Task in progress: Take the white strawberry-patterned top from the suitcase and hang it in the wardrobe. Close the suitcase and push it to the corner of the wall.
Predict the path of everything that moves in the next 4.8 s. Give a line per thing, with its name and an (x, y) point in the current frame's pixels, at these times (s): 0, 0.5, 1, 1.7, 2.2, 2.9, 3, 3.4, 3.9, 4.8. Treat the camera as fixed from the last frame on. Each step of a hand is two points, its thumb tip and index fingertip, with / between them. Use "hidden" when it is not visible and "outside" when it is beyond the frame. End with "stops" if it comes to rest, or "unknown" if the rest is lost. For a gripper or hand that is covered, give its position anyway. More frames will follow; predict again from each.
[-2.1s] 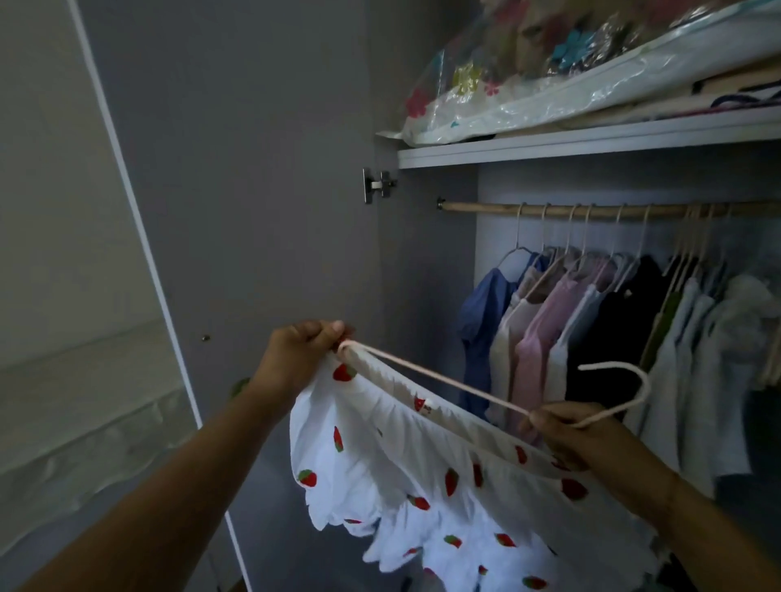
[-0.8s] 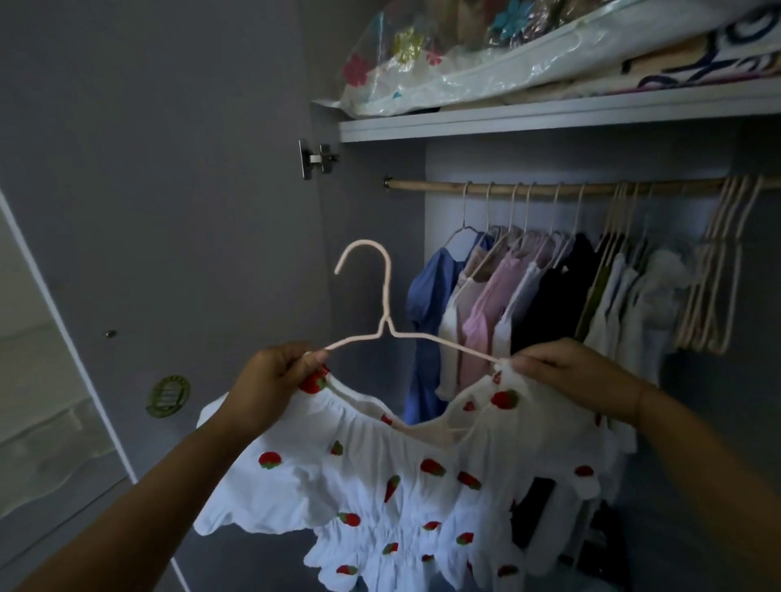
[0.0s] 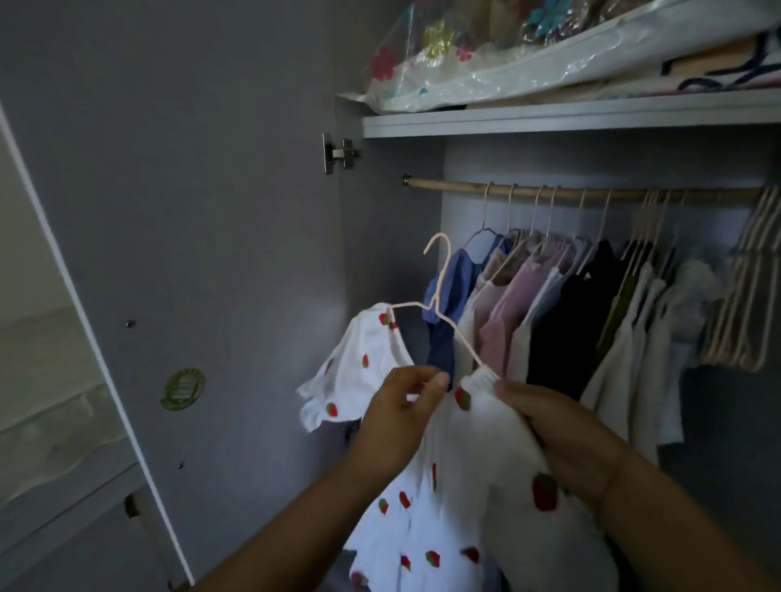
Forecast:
white strawberry-patterned top: (445, 470) (384, 455) (395, 353) (395, 315) (389, 294) (404, 310) (405, 315) (406, 317) (395, 341) hidden
pale pink clothes hanger: (436, 305) (401, 279) (417, 238) (399, 243) (429, 197) (435, 221) (435, 221) (436, 224) (436, 224) hidden
left hand: (443, 374)/(450, 382) (400, 315)/(406, 322) (411, 257)/(413, 261) (377, 264)/(381, 264) (409, 221)/(411, 222) (419, 246)/(424, 246) (416, 247)/(421, 248) (393, 275)/(397, 273) (266, 493)/(259, 470) outside
right hand: (486, 386)/(465, 399) (386, 340)/(375, 348) (395, 264)/(383, 273) (365, 276)/(352, 278) (402, 223)/(398, 227) (411, 250)/(402, 259) (412, 250)/(404, 258) (403, 269)/(405, 273) (302, 443)/(334, 422) outside

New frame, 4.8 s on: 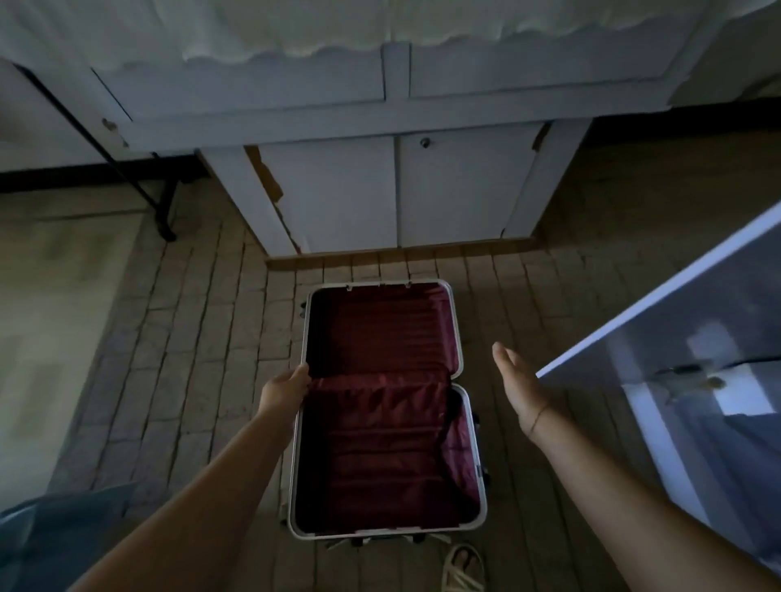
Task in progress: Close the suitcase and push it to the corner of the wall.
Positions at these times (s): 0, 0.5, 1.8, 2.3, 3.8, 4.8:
yellow smiley-face suitcase: (383, 409) (383, 409) (376, 378) (363, 394) (385, 463) (383, 491)
left hand: (306, 366)/(312, 375) (302, 370)/(305, 376) (286, 327)/(309, 328) (262, 317)/(293, 324) (278, 406)/(264, 402) (311, 532)/(294, 514)
right hand: (495, 343)/(493, 342) (456, 353)/(460, 356) (463, 325)/(451, 324) (471, 327)/(454, 326) (474, 390)/(493, 379) (452, 547)/(476, 495)

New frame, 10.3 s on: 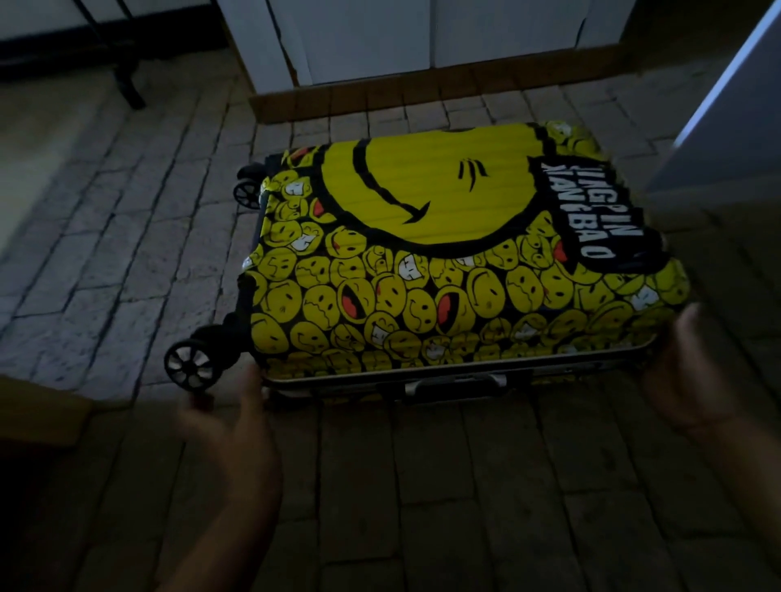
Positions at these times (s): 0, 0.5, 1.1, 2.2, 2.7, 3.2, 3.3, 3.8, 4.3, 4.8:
yellow smiley-face suitcase: (454, 259) (434, 254) (422, 246) outside outside outside outside outside hidden hidden
left hand: (245, 366)/(195, 377) (607, 313)/(571, 196) (553, 319)/(547, 226) (39, 330)/outside unknown
right hand: (692, 297)/(629, 281) (660, 290)/(602, 287) (647, 284)/(597, 286) outside outside unknown

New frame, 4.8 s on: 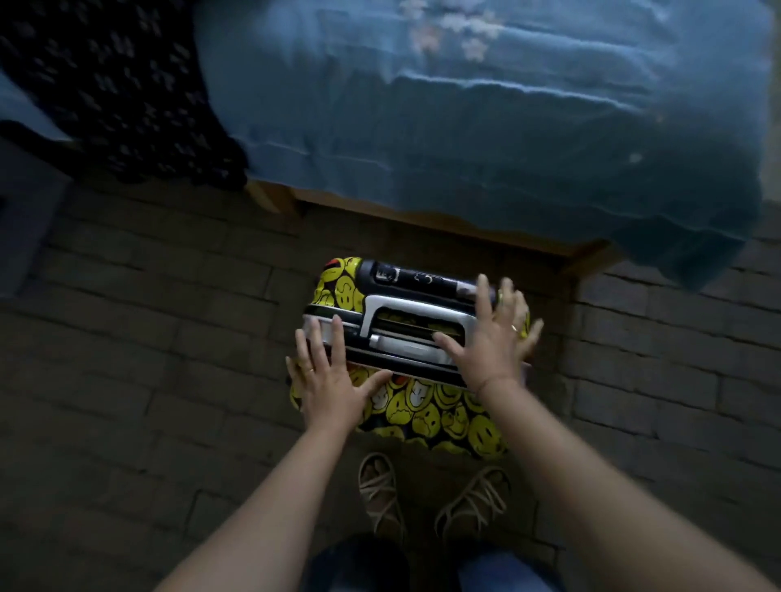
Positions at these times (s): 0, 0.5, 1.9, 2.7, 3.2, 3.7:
yellow smiley-face suitcase: (409, 348) (243, 340) outside outside outside outside
left hand: (388, 368)/(330, 316) (237, 378)/(154, 349) outside outside outside outside
right hand: (435, 330)/(484, 273) (298, 356)/(363, 300) outside outside outside outside

